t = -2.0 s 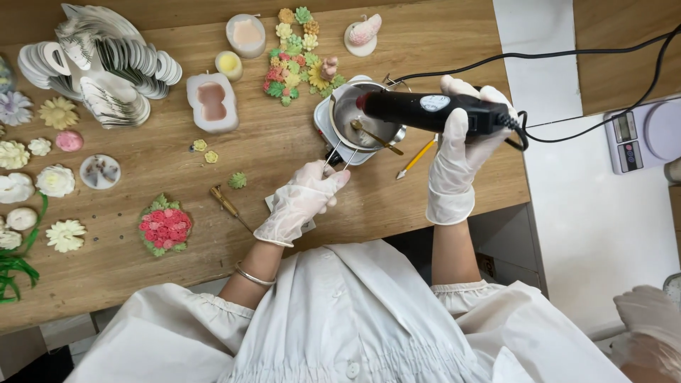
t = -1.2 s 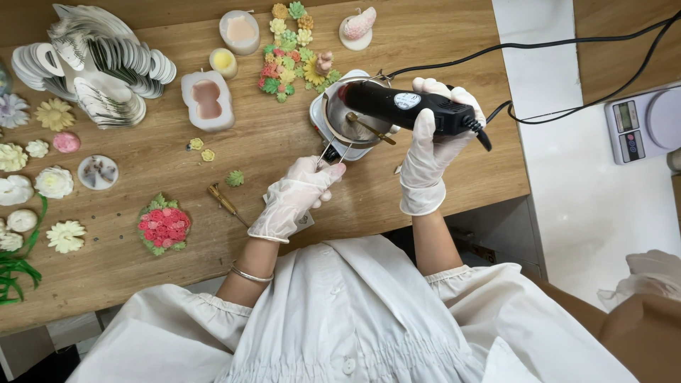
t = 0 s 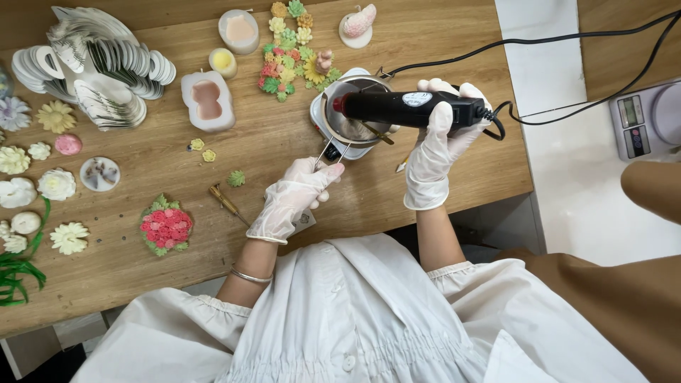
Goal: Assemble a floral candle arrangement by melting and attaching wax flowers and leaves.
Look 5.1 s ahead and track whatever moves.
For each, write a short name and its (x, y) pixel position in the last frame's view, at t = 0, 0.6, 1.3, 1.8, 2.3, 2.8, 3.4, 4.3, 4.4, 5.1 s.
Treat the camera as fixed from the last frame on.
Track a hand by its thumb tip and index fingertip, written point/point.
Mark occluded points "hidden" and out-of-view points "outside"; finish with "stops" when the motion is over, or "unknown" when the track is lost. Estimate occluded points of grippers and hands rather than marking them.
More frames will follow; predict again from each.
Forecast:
black heat gun: (412, 109) (409, 109) (412, 105) (436, 93) (432, 65) (416, 55) (414, 50) (410, 48) (409, 48) (402, 43)
steel melting pot with wire handle: (359, 111) (357, 110) (360, 112) (365, 115) (365, 119) (367, 121) (366, 122) (369, 121) (369, 121) (367, 113)
left hand: (341, 166)/(333, 182) (340, 165)/(332, 182) (340, 167)/(331, 180) (343, 174)/(327, 184) (343, 178)/(324, 178) (343, 178)/(324, 179) (343, 180)/(322, 179) (344, 179)/(323, 179) stops
right hand: (439, 107)/(466, 91) (435, 109)/(466, 91) (443, 106)/(472, 87) (470, 86)/(502, 65) (459, 43)/(497, 15) (442, 24)/outside (445, 22)/(472, 6) (440, 17)/(457, 11) (440, 18)/(456, 13) (430, 12)/(439, 13)

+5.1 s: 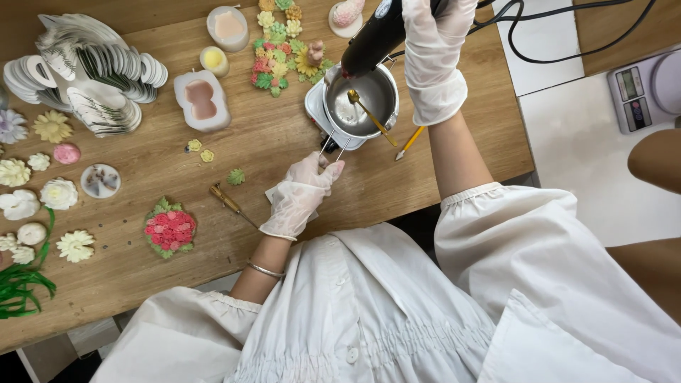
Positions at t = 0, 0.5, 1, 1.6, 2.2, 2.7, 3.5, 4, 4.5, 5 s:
black heat gun: (387, 23) (382, 27) (392, 34) (392, 35) (401, 40) (403, 41) (404, 42) (402, 41) (409, 42) (412, 47)
left hand: (344, 163)/(330, 175) (350, 165)/(325, 149) (330, 99)/(325, 72) (332, 100)/(332, 84) (332, 100)/(335, 79) (334, 99)/(337, 90) (327, 94)/(329, 74) (328, 96)/(334, 73) (326, 91)/(331, 57) (330, 94)/(341, 63)
right hand: outside outside outside outside (426, 2)/outside (428, 5)/outside (427, 7)/outside (428, 12)/outside (436, 13)/outside (437, 13)/outside

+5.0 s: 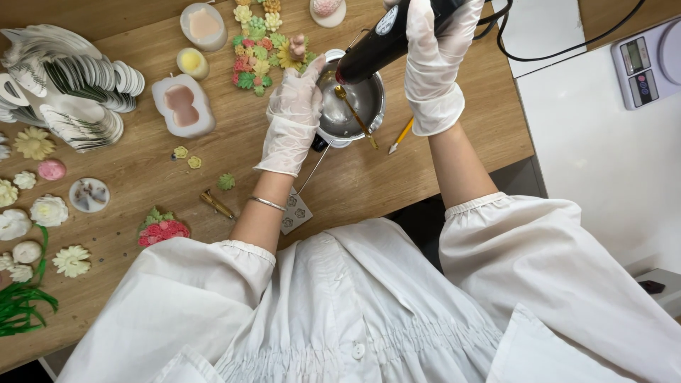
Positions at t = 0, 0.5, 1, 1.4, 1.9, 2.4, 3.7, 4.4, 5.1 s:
black heat gun: (392, 37) (391, 39) (393, 40) (392, 42) (393, 42) (400, 45) (401, 45) (401, 49) (409, 40)
small gold spoon: (355, 116) (356, 116) (356, 118) (356, 118) (351, 127) (347, 128) (349, 128) (349, 127) (345, 119)
left hand: (315, 91)/(323, 58) (322, 88)/(327, 74) (308, 78)/(305, 67) (313, 75)/(313, 70) (303, 49)/(305, 55) (328, 86)/(330, 69) (330, 66)/(330, 62) (330, 69)/(335, 60) (318, 59)/(330, 48)
right hand: (415, 0)/outside (413, 3)/outside (415, 4)/outside (415, 7)/outside (415, 5)/outside (425, 5)/outside (426, 10)/outside (428, 10)/outside (438, 3)/outside

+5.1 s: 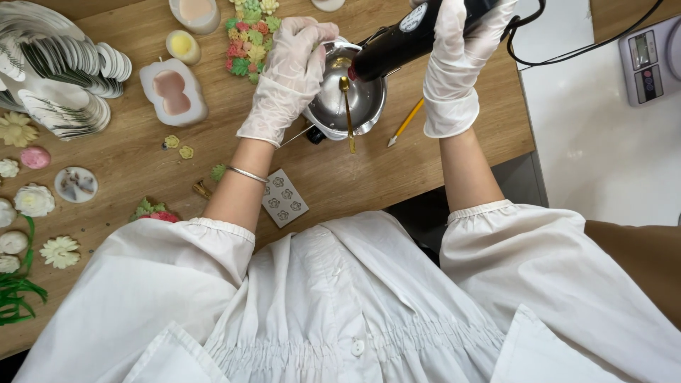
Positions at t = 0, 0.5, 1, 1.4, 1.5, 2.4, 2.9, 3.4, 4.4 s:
black heat gun: (416, 33) (419, 37) (415, 36) (417, 36) (419, 35) (428, 74) (419, 72) (413, 68) (409, 68)
steel melting pot with wire handle: (345, 96) (345, 94) (348, 84) (344, 90) (346, 88) (346, 88) (352, 80) stops
small gold spoon: (348, 114) (347, 112) (353, 105) (351, 108) (352, 108) (352, 108) (365, 99) stops
left hand: (322, 51)/(334, 39) (333, 50)/(338, 35) (339, 46)/(333, 38) (333, 54)/(327, 26) (323, 29)/(325, 19) (312, 156)/(286, 115) (331, 146)/(321, 136) stops
right hand: outside outside (444, 3)/outside outside outside (478, 69)/(486, 64) (484, 67)/(470, 62) (479, 57)/(462, 53) (476, 50)/(456, 50)

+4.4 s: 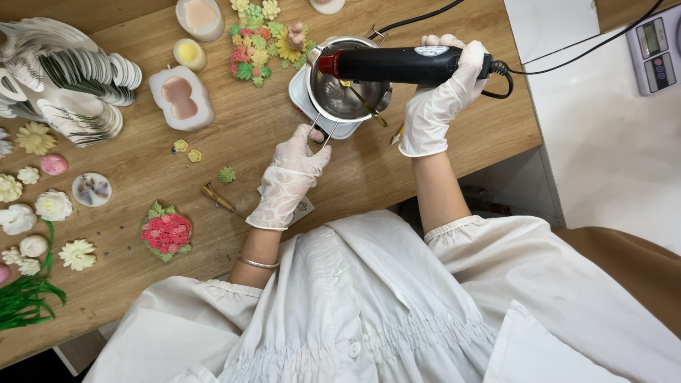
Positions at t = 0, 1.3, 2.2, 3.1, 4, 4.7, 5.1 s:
black heat gun: (406, 65) (411, 60) (406, 52) (403, 58) (405, 63) (419, 51) (414, 23)
small gold spoon: (363, 101) (362, 105) (364, 106) (366, 97) (371, 87) (370, 93) (362, 95)
left hand: (331, 149)/(320, 140) (326, 150)/(315, 140) (327, 149)/(315, 141) (334, 147)/(326, 141) (360, 137)/(348, 134) (349, 144)/(339, 141) (335, 147)/(329, 144)
right hand: (476, 44)/(455, 44) (475, 31)/(468, 31) (457, 18)/(453, 15) (451, 31)/(455, 25) (438, 56)/(458, 48) (463, 27)/(474, 23) (484, 16)/(499, 6)

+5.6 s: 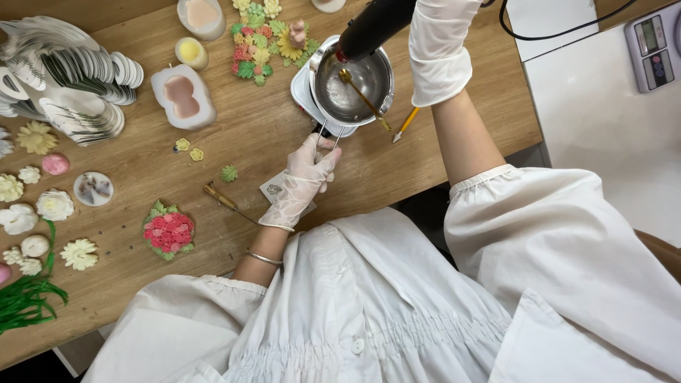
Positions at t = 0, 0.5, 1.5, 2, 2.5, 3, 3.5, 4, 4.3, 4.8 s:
black heat gun: (387, 13) (373, 6) (374, 5) (380, 12) (424, 57) (413, 63) (407, 61) (401, 66) (398, 71) (397, 73)
left hand: (339, 151)/(333, 151) (339, 150)/(333, 150) (342, 150)/(335, 151) (341, 150)/(334, 150) (356, 140)/(349, 141) (353, 142)/(346, 143) (333, 149)/(326, 151) (332, 153)/(326, 153) stops
right hand: (489, 31)/(504, 23) (498, 152)/(510, 148) (501, 169)/(511, 167) (472, 5)/(485, 1) (460, 42)/(472, 39) (454, 49)/(462, 45) (458, 25)/(456, 22) (444, 18)/(436, 15) (431, 18)/(427, 8) (424, 21)/(423, 9)

